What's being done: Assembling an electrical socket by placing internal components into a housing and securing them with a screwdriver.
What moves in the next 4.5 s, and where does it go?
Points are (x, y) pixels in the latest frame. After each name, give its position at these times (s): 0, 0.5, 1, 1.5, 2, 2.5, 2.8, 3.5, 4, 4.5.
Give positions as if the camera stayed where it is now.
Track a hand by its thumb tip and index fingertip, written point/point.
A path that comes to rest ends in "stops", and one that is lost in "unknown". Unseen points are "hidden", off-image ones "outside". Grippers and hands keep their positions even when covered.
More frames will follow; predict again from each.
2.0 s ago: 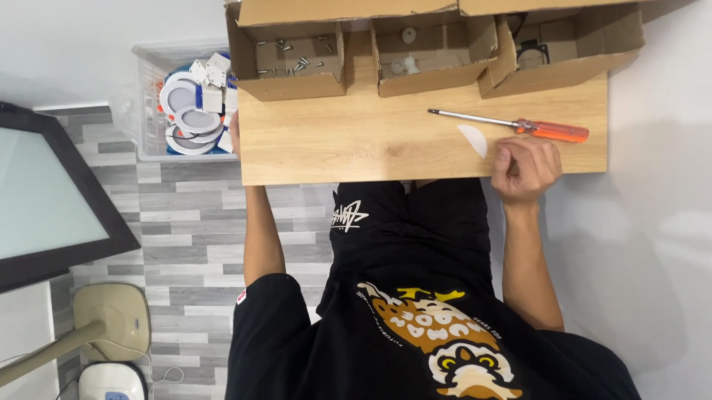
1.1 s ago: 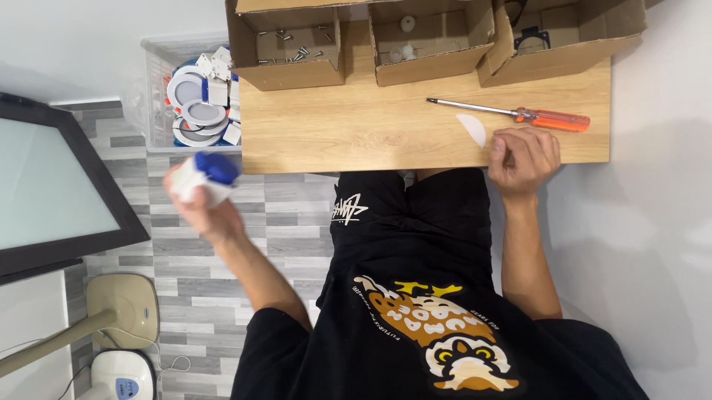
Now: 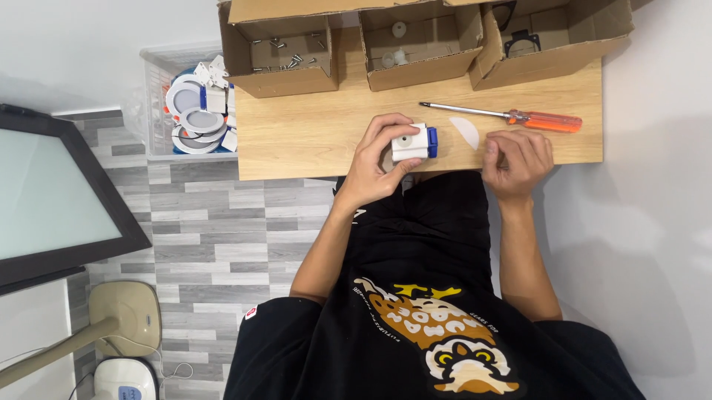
small white plastic threaded cap: (404, 139) (406, 142) (406, 142) (404, 141) (405, 140) (404, 140) (403, 140) (402, 139) (403, 142) (380, 120)
left hand: (423, 158)/(419, 129) (420, 156)/(421, 131) (406, 148)/(418, 135) (421, 157)/(406, 138) (419, 148)/(407, 134) (411, 147)/(416, 144) (420, 150)/(420, 137) (420, 146)/(421, 136) (408, 144)/(418, 136) (383, 129)/(380, 115)
right hand: (490, 137)/(488, 140) (414, 163)/(428, 115) (410, 161)/(418, 123) stops

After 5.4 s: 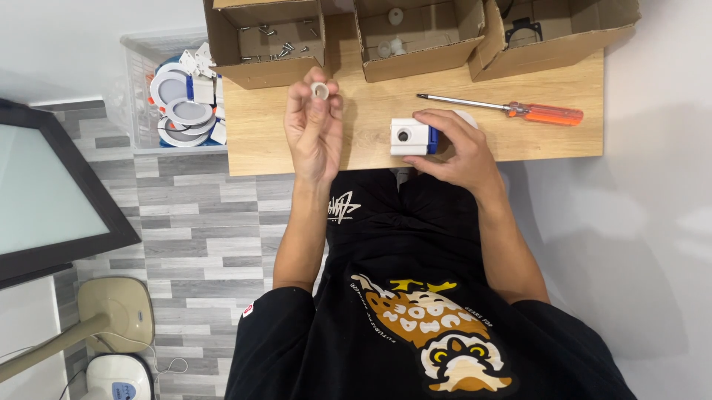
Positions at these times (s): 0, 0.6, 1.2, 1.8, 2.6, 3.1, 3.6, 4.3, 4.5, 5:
small white plastic threaded cap: (319, 91) (314, 113) (339, 109) (326, 122) (344, 112) (366, 102) (381, 56) hidden hidden hidden
left hand: (320, 100)/(313, 86) (288, 93)/(322, 89) (348, 114)/(328, 112) (302, 98)/(334, 116) (329, 99)/(351, 91) (377, 107)/(360, 98) (392, 72)/(382, 65) (430, 144)/(421, 124) (438, 159)/(429, 128) (441, 168)/(430, 127)
right hand: (408, 160)/(417, 118) (407, 154)/(418, 117) (407, 154)/(419, 117) (408, 154)/(418, 118) (407, 154)/(419, 118) (406, 156)/(418, 118) (407, 158)/(416, 117) (411, 157)/(426, 118) (464, 144)/(482, 108) (529, 125)/(546, 101)

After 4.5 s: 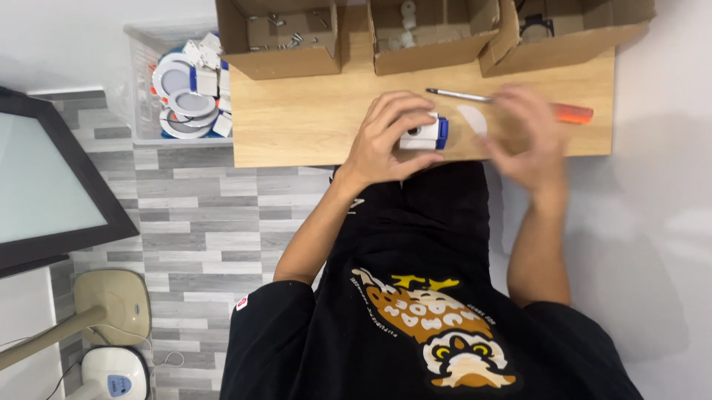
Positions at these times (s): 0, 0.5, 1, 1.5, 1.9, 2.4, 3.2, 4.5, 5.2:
orange-handled screwdriver: (521, 106) (523, 105) (556, 117) (547, 154) (542, 151) (536, 161) (529, 168) (528, 173) (529, 174)
left hand: (445, 153)/(436, 121) (446, 162)/(437, 120) (447, 163)/(440, 121) (444, 160)/(443, 117) (441, 154)/(443, 118) (438, 155)/(444, 118) (436, 155)/(442, 121) (437, 157)/(444, 123) (437, 159)/(449, 129)
right hand: (471, 139)/(491, 102) (537, 120)/(556, 96) (578, 134)/(599, 126) (600, 155)/(605, 150) (596, 153)/(600, 148) (579, 155)/(580, 163) (576, 158)/(564, 166) (569, 171)/(558, 163) (563, 171)/(563, 166)

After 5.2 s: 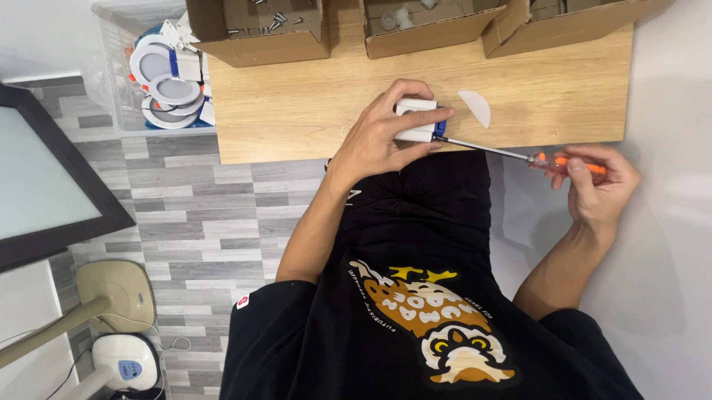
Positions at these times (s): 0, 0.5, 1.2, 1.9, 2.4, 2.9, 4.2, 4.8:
orange-handled screwdriver: (535, 160) (538, 156) (538, 158) (538, 157) (541, 155) (542, 154) (542, 158) (568, 153)
left hand: (437, 149)/(450, 116) (440, 142)/(451, 112) (431, 142)/(449, 109) (427, 140)/(448, 106) (429, 141)/(448, 107) (430, 141)/(447, 107) (434, 145)/(439, 142) (303, 13)/(280, 18)
right hand: (572, 156)/(572, 150) (581, 163)/(578, 141) (569, 166)/(578, 147) (587, 151)/(583, 140) (575, 170)/(595, 152) (574, 170)/(596, 156) (583, 174)/(591, 164) (610, 172)/(615, 163)

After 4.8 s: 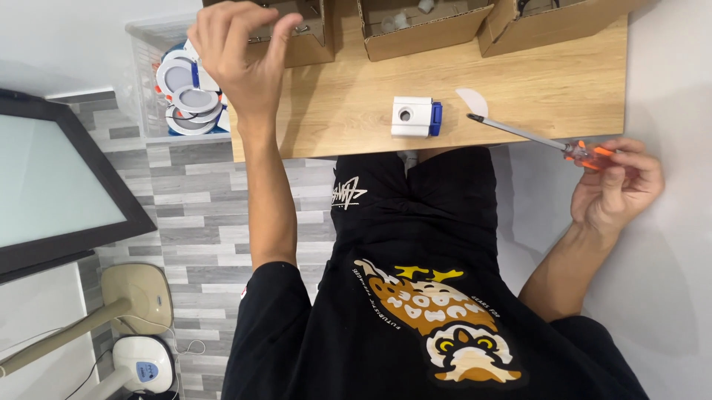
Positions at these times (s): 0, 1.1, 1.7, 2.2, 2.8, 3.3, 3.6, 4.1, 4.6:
orange-handled screwdriver: (572, 150) (545, 144) (536, 149) (532, 148) (530, 153) (528, 155) (527, 156) (533, 154) (534, 158)
left hand: (306, 15)/(284, 20) (430, 141)/(429, 113) (434, 145)/(431, 113) (433, 145)/(432, 114) stops
right hand: (615, 169)/(620, 159) (602, 154)/(604, 145) (591, 155)/(593, 148) (591, 149)/(581, 146) (555, 171)/(572, 156) (561, 164)/(573, 152) (567, 160)/(566, 147) (563, 170)/(584, 156) (569, 165)/(578, 154)

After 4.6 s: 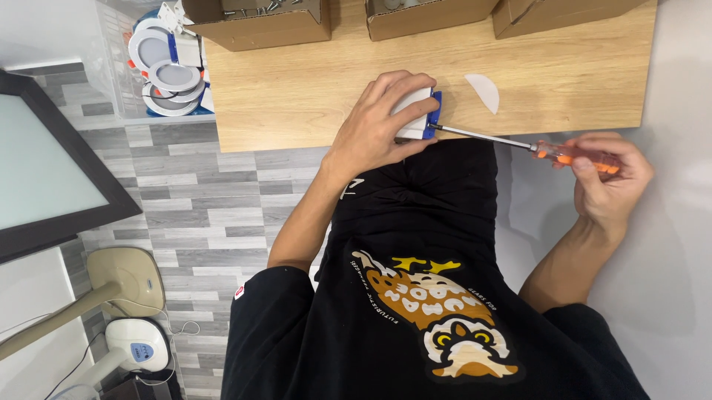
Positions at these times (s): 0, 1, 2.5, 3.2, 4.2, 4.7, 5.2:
orange-handled screwdriver: (540, 149) (539, 149) (538, 151) (540, 146) (547, 147) (552, 145) (565, 141)
left hand: (434, 139)/(436, 108) (435, 140)/(435, 109) (429, 135)/(436, 109) (427, 134)/(434, 111) (432, 132)/(435, 108) (433, 121)/(435, 117) (315, 27)/(311, 27)
right hand: (576, 156)/(586, 145) (568, 165)/(590, 149) (572, 157)/(581, 137) (578, 156)/(591, 137) (580, 162)/(596, 149) (582, 165)/(599, 154) (595, 163)/(611, 151)

